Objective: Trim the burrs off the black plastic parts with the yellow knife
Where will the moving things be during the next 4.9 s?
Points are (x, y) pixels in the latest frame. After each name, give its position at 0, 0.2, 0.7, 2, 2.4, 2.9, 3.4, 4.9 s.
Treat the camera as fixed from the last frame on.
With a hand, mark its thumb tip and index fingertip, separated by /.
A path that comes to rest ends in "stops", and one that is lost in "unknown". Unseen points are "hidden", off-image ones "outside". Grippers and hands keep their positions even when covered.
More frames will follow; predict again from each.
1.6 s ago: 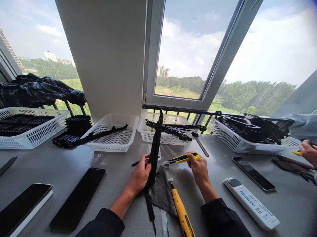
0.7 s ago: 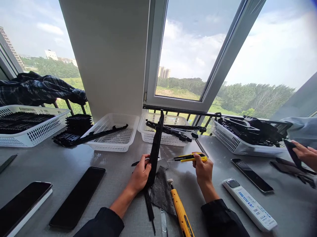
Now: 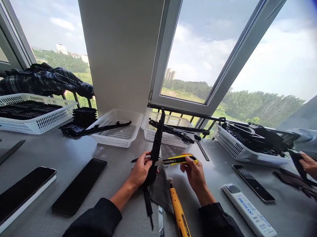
long black plastic part: (156, 150) (155, 151) (155, 152) (149, 152) (150, 154) (151, 155) (150, 157) (146, 168)
yellow and black utility knife: (179, 160) (178, 158) (176, 157) (173, 159) (173, 160) (174, 155) (169, 158) (174, 155)
left hand: (155, 158)/(154, 154) (154, 159)/(154, 155) (152, 159)/(153, 154) (147, 152)/(148, 151) (149, 153)/(149, 151) (148, 152)/(150, 152) (147, 152)/(149, 151) (147, 155)/(150, 154)
right hand: (186, 156)/(183, 155) (185, 156)/(182, 155) (184, 156)/(180, 155) (181, 159)/(176, 157) (181, 158)/(177, 156) (181, 157)/(177, 156) (178, 158)/(174, 160) (182, 157)/(178, 157)

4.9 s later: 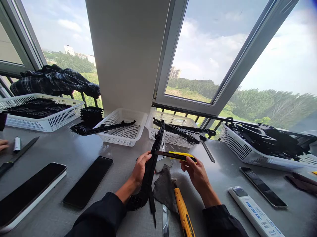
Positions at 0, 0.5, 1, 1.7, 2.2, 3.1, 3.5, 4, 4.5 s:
long black plastic part: (151, 167) (150, 167) (152, 168) (156, 171) (151, 174) (150, 180) (149, 179) (149, 179) (149, 184)
yellow and black utility knife: (178, 155) (180, 155) (180, 154) (174, 157) (172, 160) (176, 155) stops
left hand: (152, 154)/(154, 153) (152, 154)/(154, 153) (154, 156)/(155, 154) (158, 158)/(156, 154) (156, 155)/(155, 154) (157, 155)/(156, 164) (150, 151)/(157, 157) (148, 149)/(156, 157) (153, 151)/(156, 160)
right hand: (186, 157)/(183, 157) (187, 157)/(184, 157) (187, 157)/(183, 157) (182, 159)/(179, 160) (177, 162)/(175, 162) (182, 158)/(180, 154) (178, 159)/(177, 158) stops

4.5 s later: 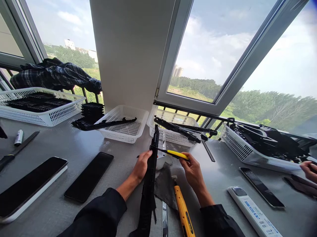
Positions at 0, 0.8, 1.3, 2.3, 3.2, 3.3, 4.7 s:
long black plastic part: (149, 181) (150, 182) (150, 183) (170, 173) (170, 174) (170, 174) (149, 181)
left hand: (154, 149)/(156, 158) (154, 150)/(157, 158) (157, 151)/(158, 161) (153, 147)/(154, 150) (149, 146)/(154, 149) (150, 146)/(154, 149) (151, 147)/(152, 158)
right hand: (180, 158)/(179, 156) (181, 157)/(180, 156) (180, 157)/(179, 156) (175, 162)/(174, 161) (177, 161)/(175, 160) (175, 161)/(174, 160) (180, 159)/(178, 157)

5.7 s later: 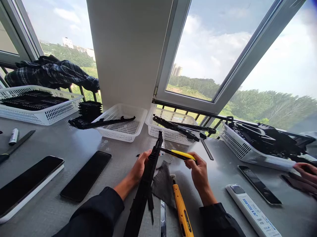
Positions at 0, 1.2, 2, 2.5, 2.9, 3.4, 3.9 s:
long black plastic part: (144, 188) (146, 194) (146, 193) (147, 193) (147, 192) stops

